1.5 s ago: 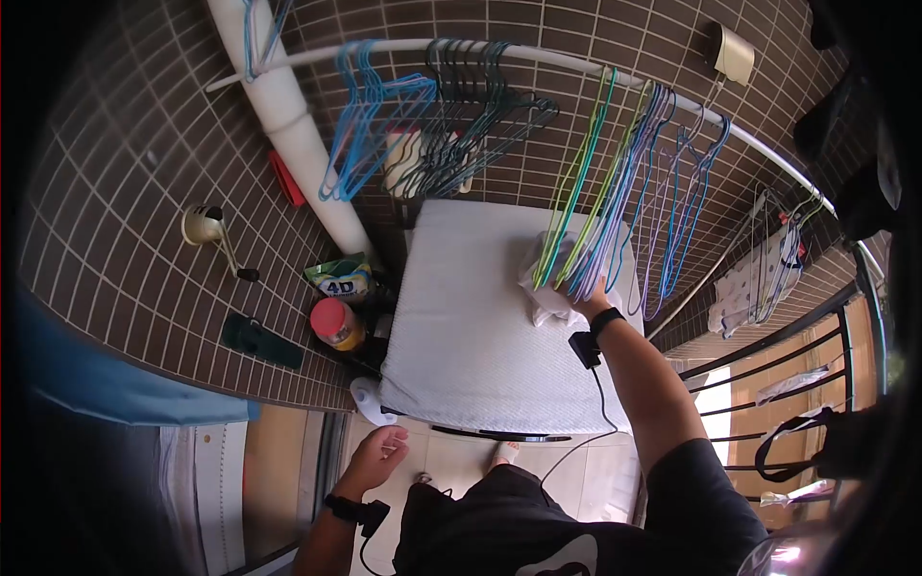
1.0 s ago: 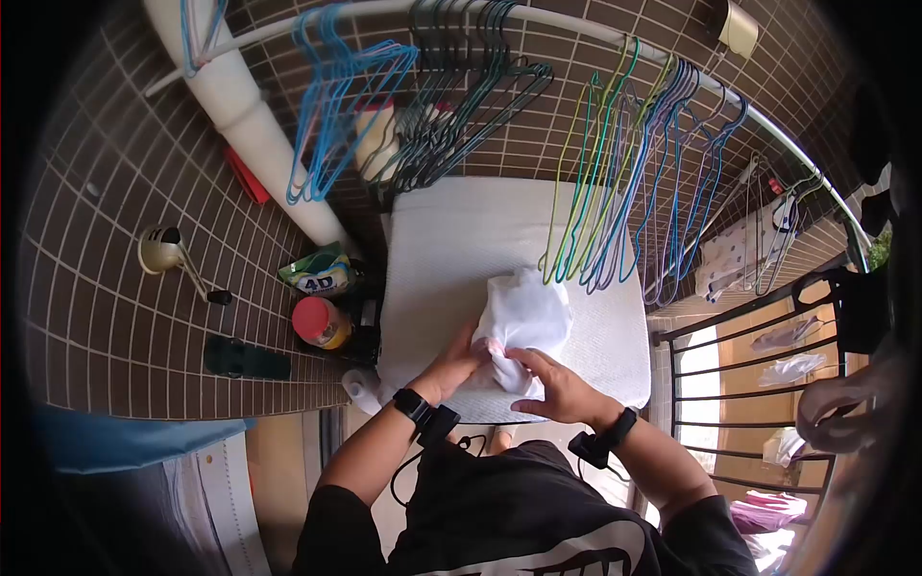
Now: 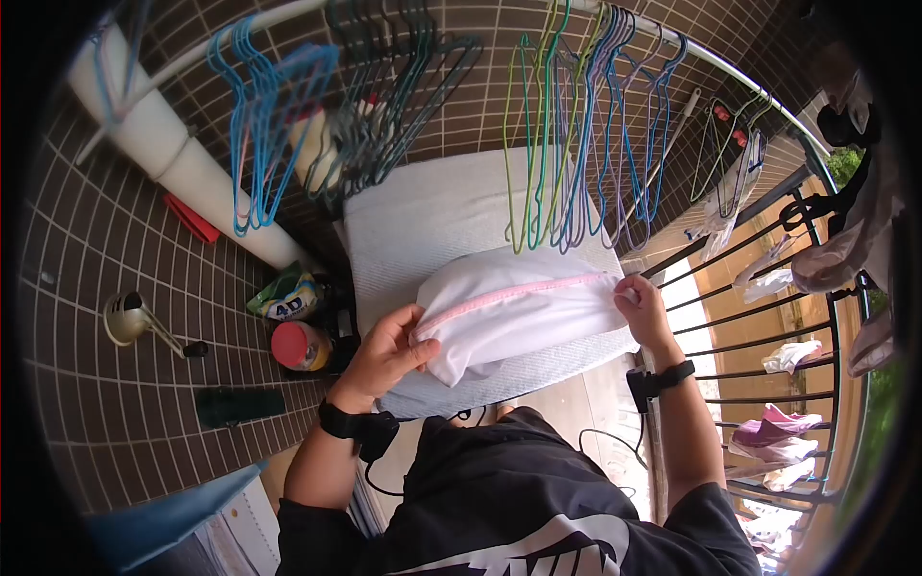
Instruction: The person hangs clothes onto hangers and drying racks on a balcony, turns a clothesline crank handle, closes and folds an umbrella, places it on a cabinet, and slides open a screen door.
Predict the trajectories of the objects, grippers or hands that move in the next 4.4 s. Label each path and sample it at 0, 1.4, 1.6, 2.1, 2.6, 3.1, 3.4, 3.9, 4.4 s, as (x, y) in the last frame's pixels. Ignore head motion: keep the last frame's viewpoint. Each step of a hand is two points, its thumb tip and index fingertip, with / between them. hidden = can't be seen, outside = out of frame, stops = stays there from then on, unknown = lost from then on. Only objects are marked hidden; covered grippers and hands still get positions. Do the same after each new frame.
white mesh laundry bag with pink zipper: (511, 310) (482, 310) (485, 305) (473, 310) (474, 315) (481, 318) (482, 319) (483, 323) (493, 327)
left hand: (440, 345)/(439, 324) (548, 344)/(543, 342) (550, 345)/(543, 341) (548, 346)/(542, 339) (550, 348)/(545, 342) (542, 348)/(537, 340) (541, 356)/(528, 356) (541, 371)/(531, 370) (513, 392)/(497, 386)
right hand: (617, 302)/(619, 292) (554, 348)/(553, 345) (556, 346)/(555, 348) (554, 344)/(549, 346) (559, 348)/(556, 354) (564, 346)/(560, 353) (572, 341)/(567, 348) (542, 362)/(535, 348) (560, 346)/(557, 319)

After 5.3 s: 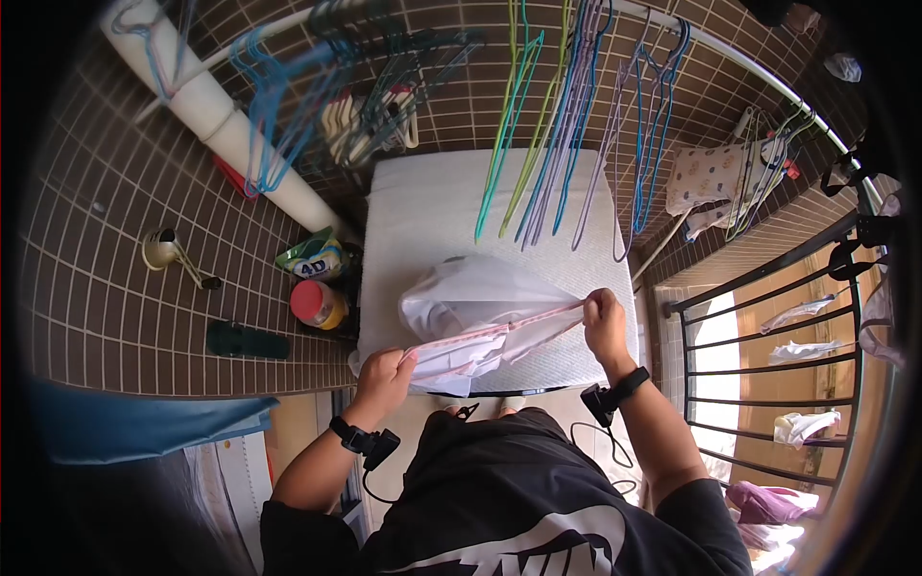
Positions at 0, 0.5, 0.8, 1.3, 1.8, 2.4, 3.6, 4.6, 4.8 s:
white mesh laundry bag with pink zipper: (475, 317) (458, 307) (466, 301) (470, 287) (445, 297) (431, 297) (636, 522) stops
black bra: hidden hidden hidden (488, 287) (496, 320) (505, 355) (615, 495) (688, 524) (732, 539)
left hand: (414, 355)/(405, 367) (475, 378)/(467, 348) (473, 337)/(475, 323) (442, 304)/(448, 289) (404, 304)/(392, 287) (375, 224)/(387, 229) (677, 481)/(671, 468) (726, 524)/(725, 506) (758, 536)/(761, 519)
right hand: (595, 299)/(592, 301) (552, 290)/(551, 296) (581, 284)/(578, 289) (512, 312)/(504, 303) (441, 290)/(453, 271) (519, 363)/(527, 333) (665, 485)/(683, 452) unknown

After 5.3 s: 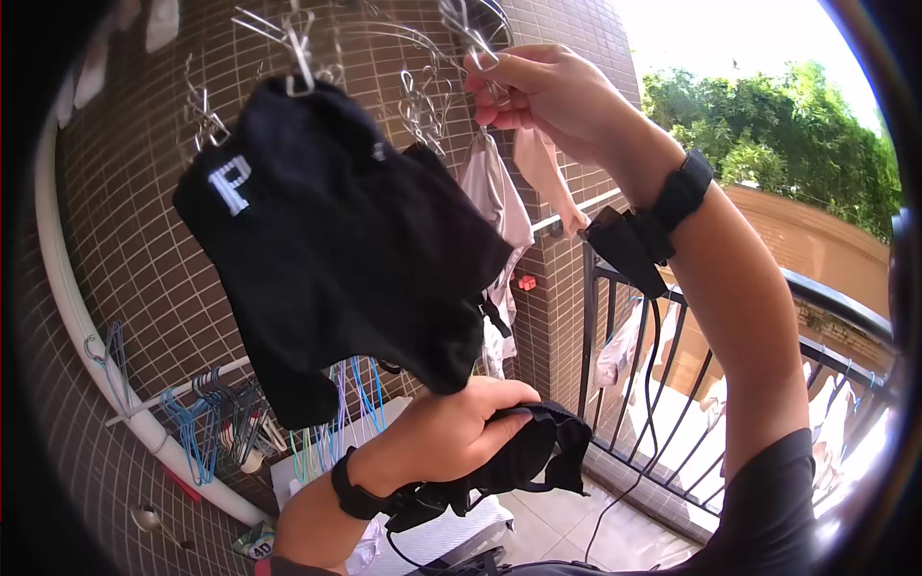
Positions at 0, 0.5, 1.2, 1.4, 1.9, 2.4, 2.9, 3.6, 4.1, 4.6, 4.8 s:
black bra: (519, 449) (373, 300) (350, 272) (376, 262) (488, 278) (472, 242) (426, 230) (427, 232) (457, 213) (395, 273) (395, 273)
round metal clip hanger with socks and underwear: (382, 36) (327, 84) (371, 80) (374, 72) (343, 71) (302, 50) (254, 51) (288, 44) (345, 68) hidden hidden
left hand: (526, 420)/(536, 402) (360, 218)/(357, 236) (302, 182)/(320, 201) (327, 195)/(347, 198) (421, 355)/(440, 309) (403, 221)/(399, 202) (359, 154)/(360, 130) (351, 149)/(347, 139) (366, 138)/(370, 129) (464, 505)/(458, 463) (416, 552)/(408, 534)
right hand: (472, 58)/(468, 84) (356, 128)/(365, 149) (338, 162)/(347, 174) (366, 141)/(362, 157) (477, 103)/(464, 113) (393, 60)/(435, 83) (349, 110)/(359, 112) (365, 76)/(374, 99) (355, 97)/(383, 113) (477, 480)/(471, 468) (448, 490)/(443, 490)

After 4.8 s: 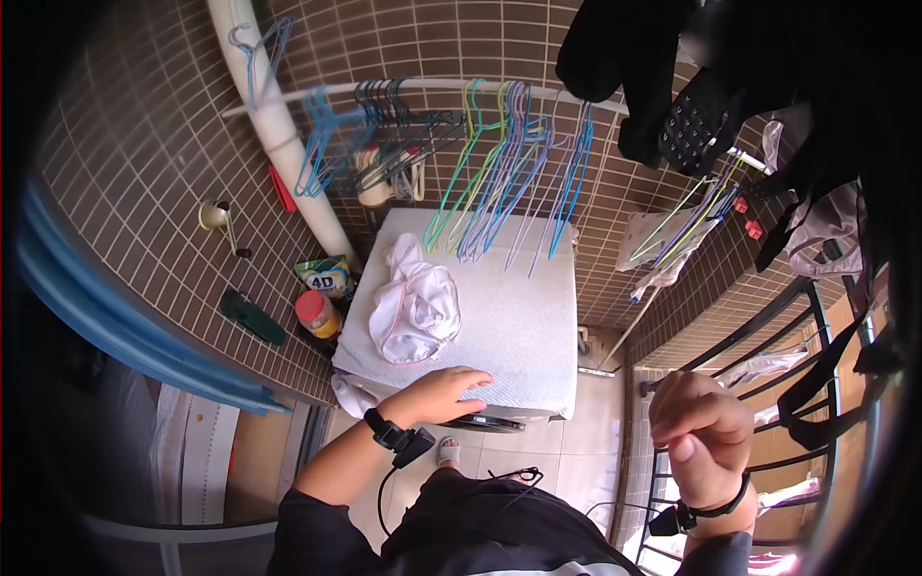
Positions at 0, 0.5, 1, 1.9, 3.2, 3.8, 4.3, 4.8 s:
white mesh laundry bag with pink zipper: (415, 305) (415, 305) (415, 305) (368, 272) (360, 279) (372, 254) (334, 232) (417, 286)
left hand: (482, 407)/(491, 381) (363, 362)/(365, 357) (390, 289)/(388, 282) (365, 256)/(359, 256) (307, 233)/(338, 180) (300, 173)/(313, 163) (240, 173)/(273, 159) (360, 209)/(365, 219)
right hand: (670, 446)/(658, 436) (327, 353)/(339, 366) (203, 321)/(206, 329) (432, 300)/(447, 288) (383, 370)/(386, 347) (509, 297)/(510, 281) (550, 233)/(536, 204) (538, 269)/(540, 255)

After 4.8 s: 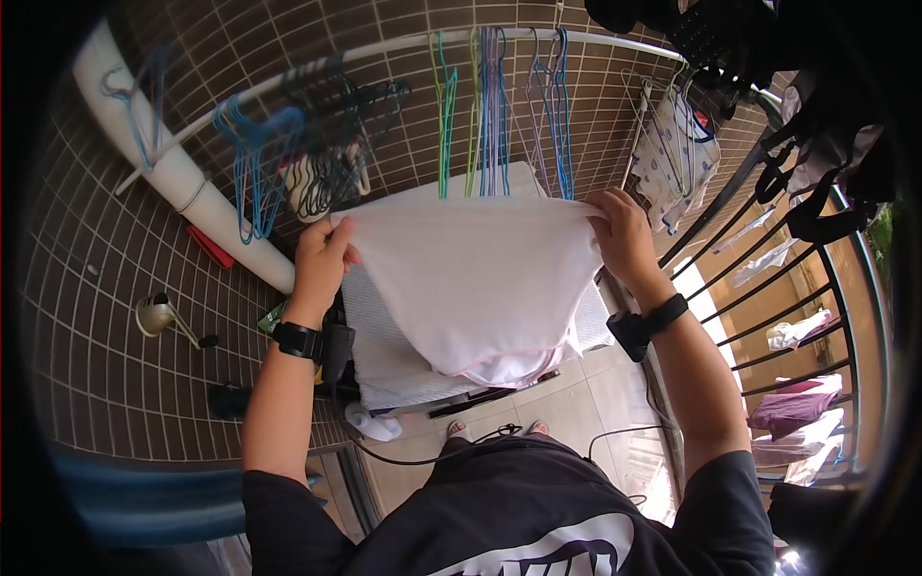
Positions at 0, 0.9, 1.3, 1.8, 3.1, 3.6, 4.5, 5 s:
white mesh laundry bag with pink zipper: (475, 285) (488, 350) (602, 258) (671, 63) (635, 87) stops
blue hanger with patterned baby garment: (673, 158) (673, 158) (673, 158) (673, 158) (673, 158) (689, 152) (690, 268) (639, 413)
left hand: (352, 223)/(359, 234) (429, 343)/(422, 337) (502, 365)/(490, 358) (497, 342)/(494, 333) (471, 368)/(467, 366) (483, 343)/(480, 341) (430, 346)/(426, 339) (489, 377)/(495, 376)
right hand: (594, 217)/(591, 203) (552, 332)/(560, 321) (662, 224)/(663, 202) outside (709, 79)/(713, 82) (711, 132)/(710, 136) (709, 275)/(703, 285) (652, 464)/(646, 469)

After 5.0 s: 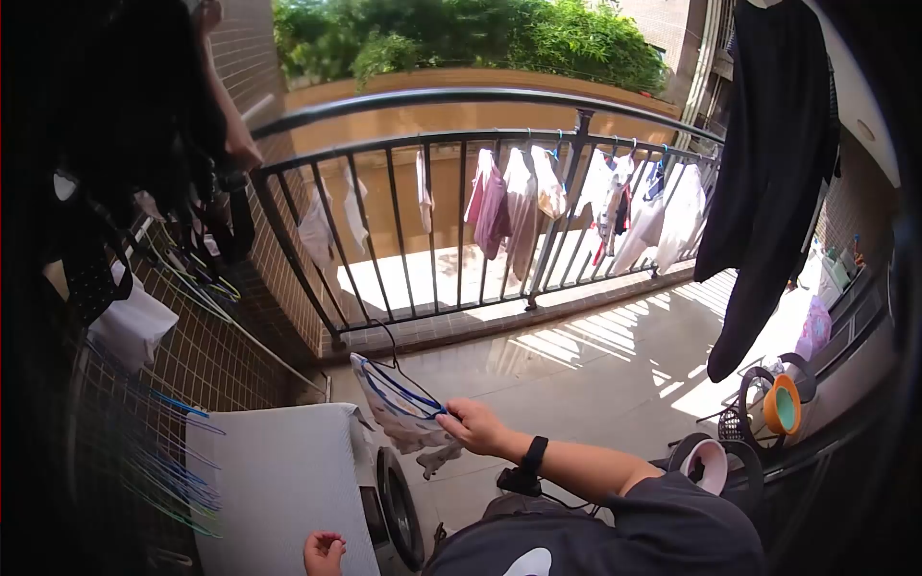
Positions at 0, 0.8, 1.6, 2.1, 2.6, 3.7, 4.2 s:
blue hanger with patterned baby garment: (403, 410) (687, 425) (737, 413) (704, 379) (705, 351) (664, 233) (721, 273)
black trousers on a hanger: (771, 166) (771, 166) (771, 166) (767, 145) (699, 139) (649, 125) (703, 73)
left hand: (336, 542)/(337, 536) (664, 425)/(658, 418) (705, 356)/(703, 345) (752, 269)/(726, 221) (708, 208)/(700, 181) (678, 138)/(662, 115) (706, 173)/(689, 154)
right hand: (440, 419)/(448, 421) (715, 436)/(712, 436) (744, 408)/(744, 416) (735, 383)/(734, 391) (735, 350)/(735, 356) (718, 238)/(717, 243) (752, 261)/(747, 262)

